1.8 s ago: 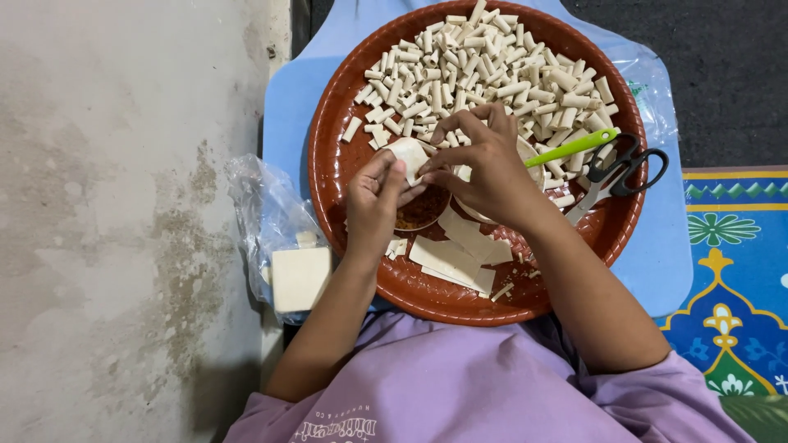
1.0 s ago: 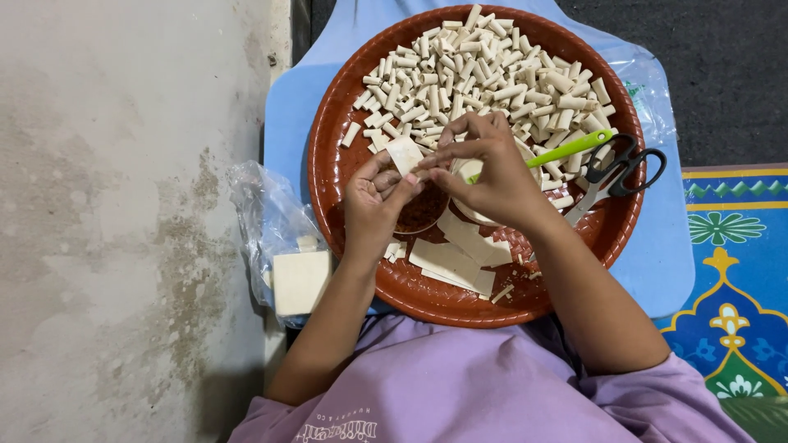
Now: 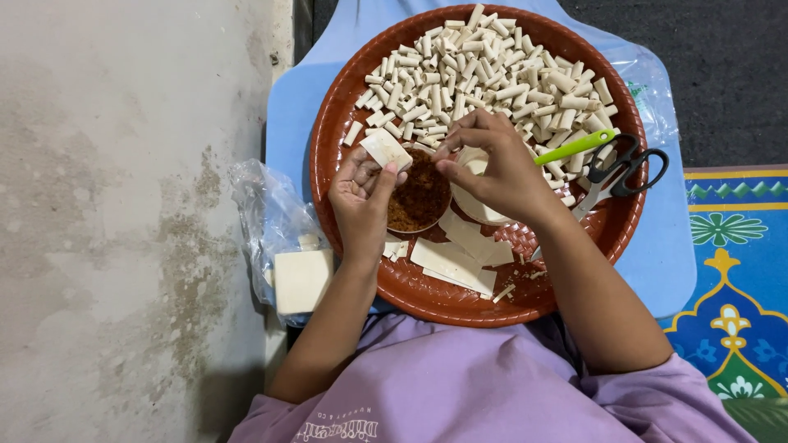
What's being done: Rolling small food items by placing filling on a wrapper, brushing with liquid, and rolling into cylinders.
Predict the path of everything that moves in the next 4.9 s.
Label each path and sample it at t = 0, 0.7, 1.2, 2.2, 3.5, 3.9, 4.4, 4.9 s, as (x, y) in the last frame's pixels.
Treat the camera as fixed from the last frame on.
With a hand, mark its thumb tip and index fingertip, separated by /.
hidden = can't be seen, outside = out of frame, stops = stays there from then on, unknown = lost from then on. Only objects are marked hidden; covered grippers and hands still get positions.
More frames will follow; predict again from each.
small white pastry wrapper: (387, 150) (395, 149) (409, 153) (411, 156) (408, 149) (441, 181) (436, 181) (443, 176)
left hand: (388, 166)/(375, 149) (396, 168)/(390, 150) (415, 171)/(403, 155) (401, 169)/(405, 168) (407, 167)/(410, 163) (426, 181)/(426, 178) (428, 184)/(390, 136) (423, 184)/(394, 137)
right hand: (439, 170)/(440, 160) (414, 163)/(421, 165) (425, 162)/(430, 160) (428, 161)/(433, 159) (421, 169)/(425, 139) (426, 198)/(404, 141) (431, 210)/(411, 138) (421, 202)/(417, 127)

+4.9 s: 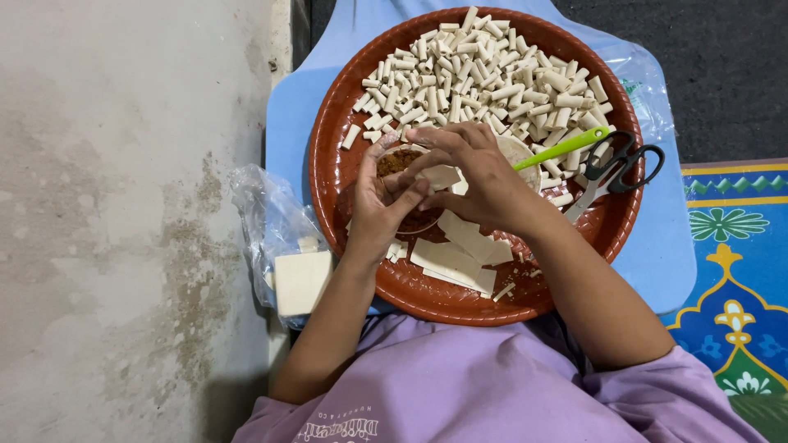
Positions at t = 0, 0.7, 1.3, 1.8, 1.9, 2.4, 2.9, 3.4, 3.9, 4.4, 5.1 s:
small white pastry wrapper: (440, 177) (432, 159) (442, 157) (453, 171) (456, 170) (455, 163) (454, 164) (461, 165) (461, 168) stops
green silicone brush: (545, 155) (519, 153) (580, 153) (559, 153) (568, 151) (551, 157) stops
left hand: (420, 186)/(391, 140) (418, 164)/(378, 125) (425, 165)/(388, 125) (449, 174)/(417, 126) (447, 173)/(417, 125) (443, 176)/(412, 126) (449, 180)/(416, 135) (455, 177)/(420, 134) (455, 177)/(419, 129) (457, 180)/(410, 131) (465, 180)/(420, 132)
right hand: (418, 203)/(412, 130) (524, 140)/(513, 138) (644, 140)/(625, 136) (621, 136)/(604, 133) (631, 139)/(612, 134) (564, 152)/(649, 107) (461, 182)/(464, 157) (469, 173)/(478, 144) (467, 179)/(480, 153) (469, 176)/(485, 151) (474, 177)/(493, 151)

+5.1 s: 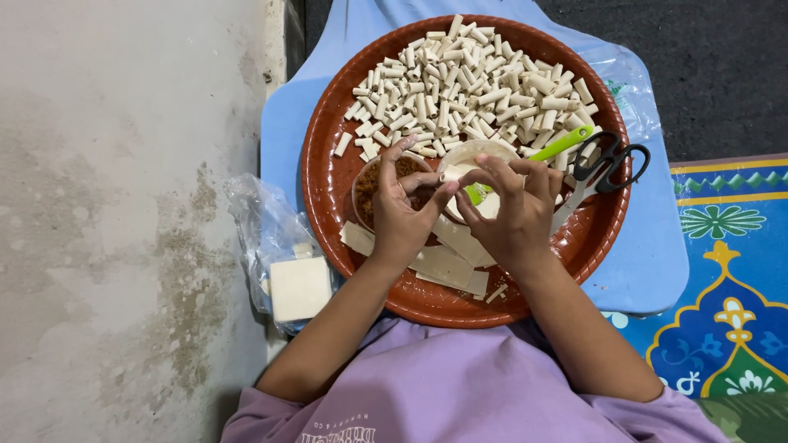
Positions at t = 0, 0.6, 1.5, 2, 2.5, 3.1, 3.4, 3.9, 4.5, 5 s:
small white pastry wrapper: (451, 177) (454, 174) (467, 181) (466, 175) (472, 177) (466, 175) (467, 173) (526, 135) hidden hidden
small white pastry wrapper: (462, 241) (462, 241) (462, 241) (462, 241) (462, 241) (462, 241) (462, 241) (462, 241) (462, 241) (444, 223)
left hand: (453, 186)/(408, 139) (447, 174)/(399, 122) (462, 181)/(420, 129) (468, 179)/(414, 123) (475, 186)/(423, 128) (462, 186)/(433, 132) (456, 181)/(429, 135) (457, 187)/(448, 153) (456, 249)/(464, 237) (446, 244)/(467, 223)
right hand: (462, 182)/(478, 156) (460, 188)/(463, 155) (454, 195)/(462, 164) (460, 186)/(465, 166) (466, 179)/(469, 164) (475, 174)/(474, 158) (473, 173)/(478, 167) (518, 143)/(533, 138) (614, 97)/(637, 79) (666, 105)/(701, 82)

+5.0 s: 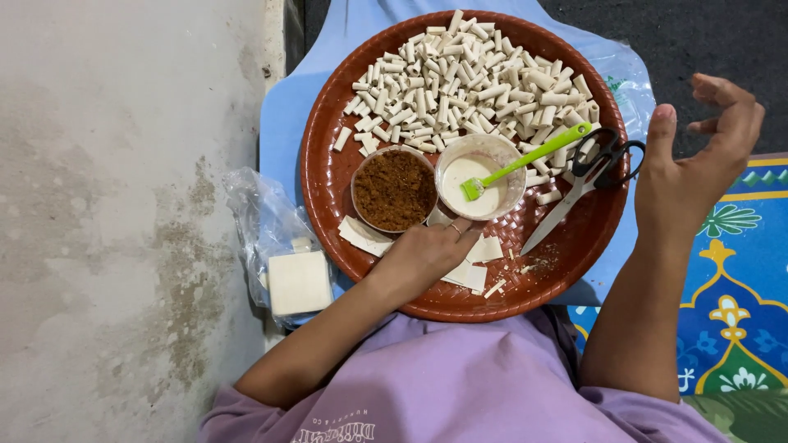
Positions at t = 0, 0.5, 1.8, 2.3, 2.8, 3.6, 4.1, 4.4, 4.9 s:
small white pastry wrapper: (442, 219) (437, 220) (432, 165) (454, 183) (476, 178) (383, 155) (405, 169) (422, 173) (378, 151)
left hand: (444, 242)/(465, 221) (440, 248)/(468, 229) (407, 152)/(408, 160) (440, 176)/(437, 169) (453, 191)/(437, 164) (393, 175)/(377, 146) (385, 184)/(378, 155) (417, 190)/(413, 182) (376, 170)/(372, 153)
right hand: (664, 103)/(699, 80) (659, 107)/(700, 84) (504, 194)/(446, 177) (464, 195)/(490, 145) (501, 151)/(535, 89) (475, 122)/(487, 80) (428, 171)/(416, 166) (429, 165)/(434, 159) (439, 144)/(436, 130)

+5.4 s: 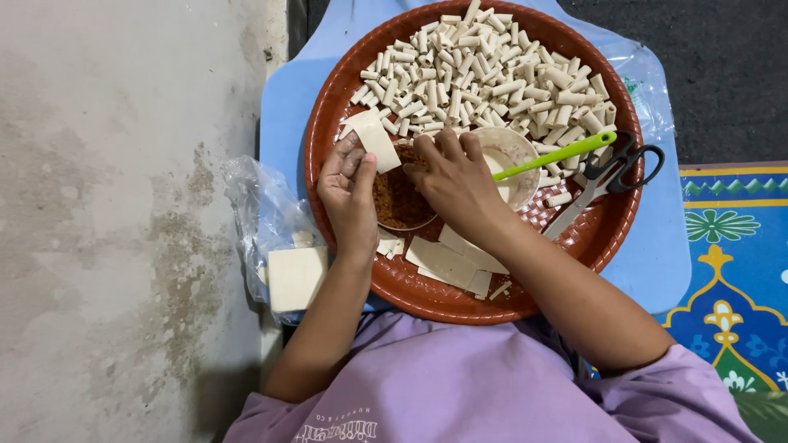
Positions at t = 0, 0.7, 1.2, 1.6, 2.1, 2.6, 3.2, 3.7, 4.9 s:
small white pastry wrapper: (374, 140) (377, 140) (378, 141) (378, 143) (379, 143) (380, 145) (389, 143) (409, 147) (417, 151)
left hand: (369, 156)/(356, 135) (370, 158)/(360, 135) (371, 157)/(361, 134) (372, 158)/(361, 134) (371, 157)/(362, 134) (371, 160)/(361, 138) (381, 161)/(369, 135) (405, 166)/(389, 137) (408, 170)/(398, 140)
right hand: (424, 184)/(427, 179) (429, 175)/(433, 184) (431, 177)/(433, 184) (432, 176)/(434, 184) (431, 176)/(437, 184) (435, 178)/(437, 185) (437, 154)/(443, 152) stops

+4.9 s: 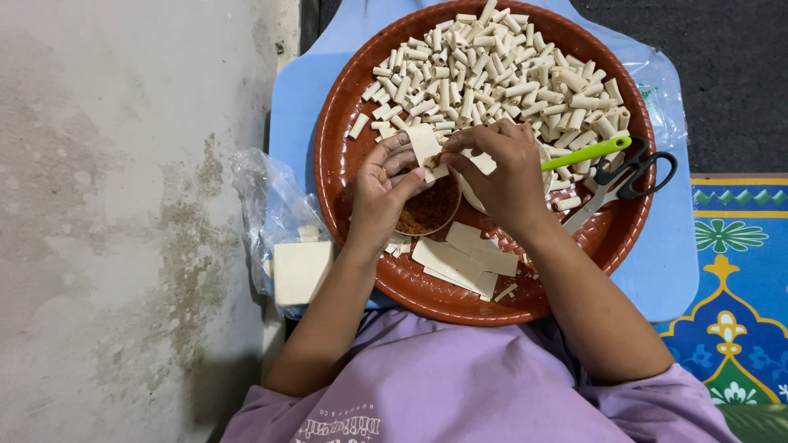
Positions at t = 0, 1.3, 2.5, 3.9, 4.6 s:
left hand: (416, 168)/(406, 137) (416, 170)/(406, 135) (413, 164)/(402, 137) (408, 157)/(399, 137) (406, 155)/(395, 132)
right hand: (448, 155)/(449, 147) (425, 164)/(432, 133) (430, 164)/(429, 128) (440, 158)/(445, 115) (428, 159)/(434, 132)

